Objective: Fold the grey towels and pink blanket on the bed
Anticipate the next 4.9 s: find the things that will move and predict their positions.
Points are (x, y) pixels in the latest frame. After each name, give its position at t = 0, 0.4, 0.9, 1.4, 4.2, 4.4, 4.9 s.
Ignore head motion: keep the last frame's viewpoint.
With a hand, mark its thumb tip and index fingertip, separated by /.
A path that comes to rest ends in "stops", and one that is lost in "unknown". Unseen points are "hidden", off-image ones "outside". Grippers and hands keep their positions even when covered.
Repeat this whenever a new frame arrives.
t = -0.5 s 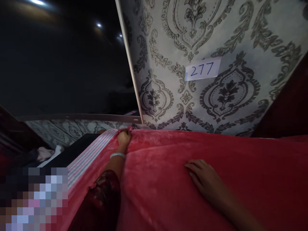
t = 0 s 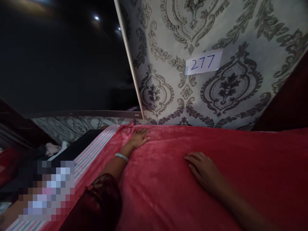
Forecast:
pink fleece blanket: (197, 183) (197, 183) (197, 183) (197, 183) (197, 183) (197, 183) (225, 171)
left hand: (149, 138)/(149, 130) (125, 134)/(124, 130) (126, 153)/(127, 145) (91, 195)/(94, 177) unknown

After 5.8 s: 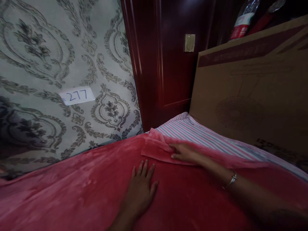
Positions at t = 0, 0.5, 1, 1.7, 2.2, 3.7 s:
pink fleece blanket: (130, 189) (133, 184) (129, 183) (128, 185) (127, 182) (131, 179)
right hand: (173, 157)/(169, 150) (186, 113)/(186, 109) (184, 127)/(185, 122) (163, 130)/(161, 130) (163, 123)/(162, 120) (175, 126)/(176, 124)

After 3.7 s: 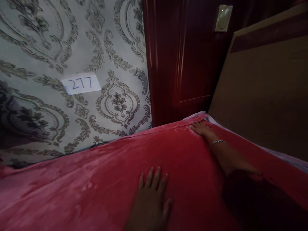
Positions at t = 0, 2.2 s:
pink fleece blanket: (137, 186) outside
right hand: (190, 126)/(191, 123) outside

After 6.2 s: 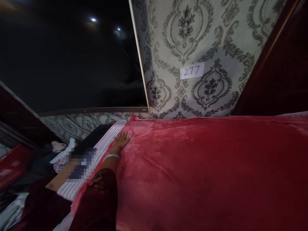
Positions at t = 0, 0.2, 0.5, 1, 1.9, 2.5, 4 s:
left hand: (129, 136)/(127, 132) (130, 141)/(128, 136) (121, 156)/(120, 148) (166, 202)/(166, 178) (187, 204)/(185, 183) (203, 198)/(202, 179) (194, 196)/(202, 182)

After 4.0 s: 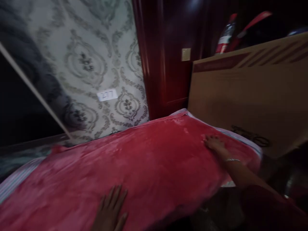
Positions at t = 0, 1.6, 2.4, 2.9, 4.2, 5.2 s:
pink fleece blanket: (137, 172) (137, 172) (137, 172) (133, 179) (130, 180) (126, 181)
left hand: (121, 210)/(125, 191) (42, 203)/(47, 197) (66, 196)/(66, 196) (61, 193)/(61, 196) (59, 193)/(62, 192) outside

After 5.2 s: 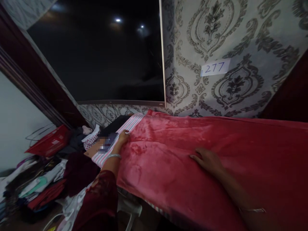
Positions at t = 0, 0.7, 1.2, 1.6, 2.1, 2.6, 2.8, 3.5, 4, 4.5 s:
pink fleece blanket: (221, 168) (222, 168) (220, 161) (209, 160) (209, 159) (212, 158) (210, 156) (208, 155) (208, 155) (211, 157)
left hand: (128, 132)/(128, 131) (141, 133)/(141, 132) (182, 145)/(181, 147) (181, 141)/(180, 144) (181, 140)/(181, 141) (181, 140)/(179, 141) (182, 141)/(178, 144) (177, 138)/(175, 139) (176, 138)/(174, 139) (181, 143)/(178, 144)
right hand: (191, 154)/(194, 156) (191, 151)/(195, 154) (191, 148)/(193, 147) (229, 153)/(231, 149) (245, 171)/(245, 156) (269, 164)/(259, 161) (264, 162)/(258, 162) (274, 168)/(268, 164) outside outside

